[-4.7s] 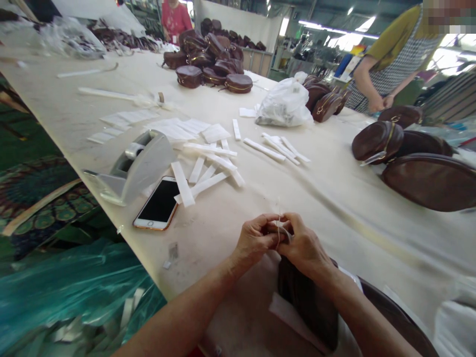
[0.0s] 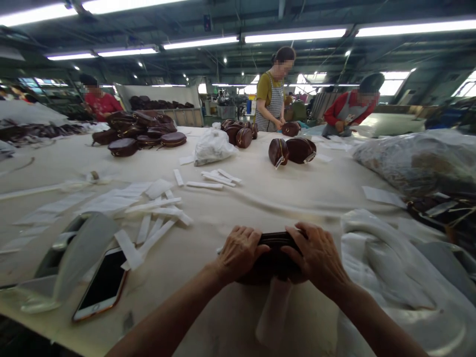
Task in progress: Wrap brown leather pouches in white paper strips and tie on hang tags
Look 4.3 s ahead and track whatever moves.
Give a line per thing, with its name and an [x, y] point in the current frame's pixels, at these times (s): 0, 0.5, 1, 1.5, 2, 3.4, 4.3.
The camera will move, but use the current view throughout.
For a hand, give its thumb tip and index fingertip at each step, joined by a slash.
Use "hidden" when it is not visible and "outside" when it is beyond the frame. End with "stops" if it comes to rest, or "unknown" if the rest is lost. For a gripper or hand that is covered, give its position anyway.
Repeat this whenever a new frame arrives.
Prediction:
brown leather pouch: [274, 259] [257, 262] [251, 252] [258, 256] [277, 263] [278, 257] [276, 255]
long white foam strip: hidden hidden [151, 204] [237, 197] [235, 235] [284, 242] [276, 239]
left hand: [270, 245]/[261, 237] [249, 245]/[243, 237] [170, 213]/[165, 209] [222, 204]/[224, 199] [281, 248]/[280, 242] [285, 261]/[282, 231] [274, 247]/[278, 234]
right hand: [284, 246]/[286, 227] [272, 255]/[270, 245] [273, 252]/[272, 244] [273, 254]/[282, 227] [281, 253]/[287, 235] [306, 243]/[302, 247] [280, 248]/[277, 235]

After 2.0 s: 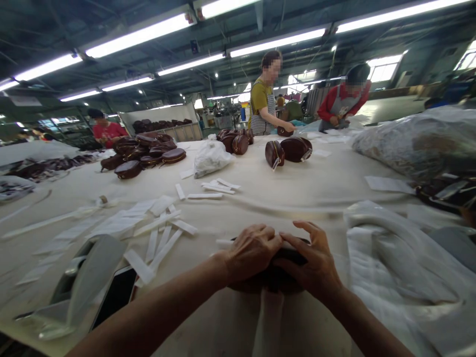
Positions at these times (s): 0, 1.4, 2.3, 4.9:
long white foam strip: [232, 243] [280, 245] [271, 243] [283, 247]
left hand: [278, 252]/[277, 246] [283, 265]/[277, 234] [270, 252]/[273, 238] [258, 253]/[271, 237]
right hand: [278, 257]/[281, 237] [301, 244]/[299, 249] [276, 252]/[273, 239] [430, 269]/[445, 266]

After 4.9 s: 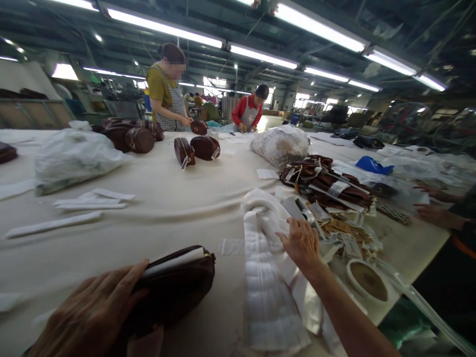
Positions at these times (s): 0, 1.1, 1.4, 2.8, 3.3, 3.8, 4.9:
brown leather pouch: [160, 296] [145, 329] [146, 332] [133, 338] [153, 334] [155, 337] [147, 341]
long white foam strip: [170, 264] [146, 303] [133, 305] hidden [142, 303] [154, 318] hidden
white tissue paper wrap: hidden [143, 290] [146, 286] [136, 269] [145, 271] [141, 268] [133, 241]
left hand: [133, 289]/[146, 262] [151, 336]/[144, 290] [156, 335]/[131, 273] [145, 338]/[154, 281] [155, 332]/[163, 275] [154, 332]/[124, 265] [144, 284]/[161, 250]
right hand: [280, 229]/[286, 224] [160, 284]/[131, 298] [154, 281]/[147, 300] [151, 282]/[113, 300] [160, 275]/[146, 289] [155, 293]/[157, 296] unknown

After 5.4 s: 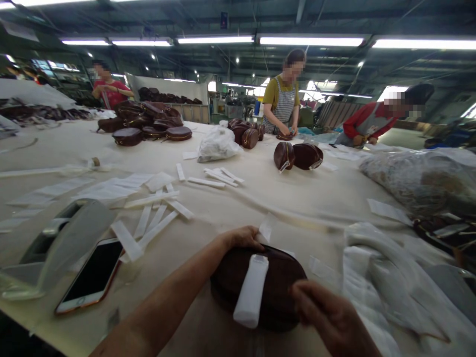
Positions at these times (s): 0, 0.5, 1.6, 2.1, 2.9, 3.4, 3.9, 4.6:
brown leather pouch: [259, 288] [262, 292] [259, 285] [257, 285] [257, 282] [258, 279] [259, 278] [258, 275]
white tissue paper wrap: [264, 232] hidden [271, 240] [264, 254] [262, 262] [262, 269] [261, 264] [260, 264]
left hand: [266, 255]/[264, 249] [263, 254]/[261, 250] [240, 293]/[265, 278] [249, 318]/[266, 292] [254, 305]/[264, 284] [252, 299]/[261, 284] [253, 298]/[264, 279] [241, 312]/[257, 298]
right hand: [285, 296]/[278, 297] [266, 245]/[267, 249] [269, 240]/[270, 253] [272, 249]/[264, 245] [270, 263]/[259, 266] [269, 274]/[257, 277] [276, 308]/[255, 282] [277, 312]/[257, 293]

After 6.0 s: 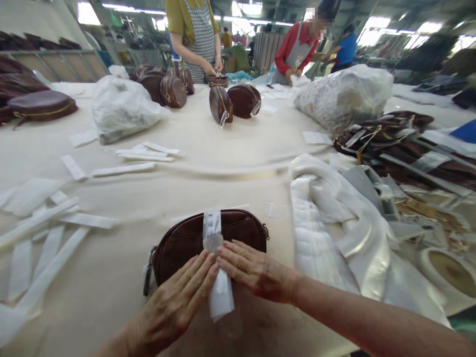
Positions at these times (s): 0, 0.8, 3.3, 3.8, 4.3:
left hand: [197, 291]/[217, 272] [177, 285]/[218, 267] unknown
right hand: [237, 273]/[218, 264] [244, 267]/[214, 263] outside outside unknown

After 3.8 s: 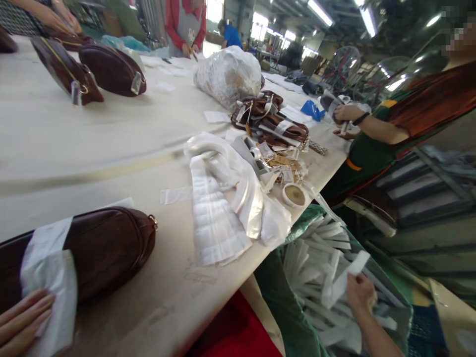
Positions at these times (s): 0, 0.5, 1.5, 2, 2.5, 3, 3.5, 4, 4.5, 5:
brown leather pouch: hidden [24, 285] [14, 290] [24, 287] [25, 285] [25, 284] [29, 285] [34, 284] [36, 283] [15, 282]
white tissue paper wrap: hidden [27, 266] [4, 278] [18, 276] [18, 278] [18, 277] [20, 279] [26, 282] outside [10, 274]
long white foam strip: [348, 278] [293, 284] [88, 306] outside stops

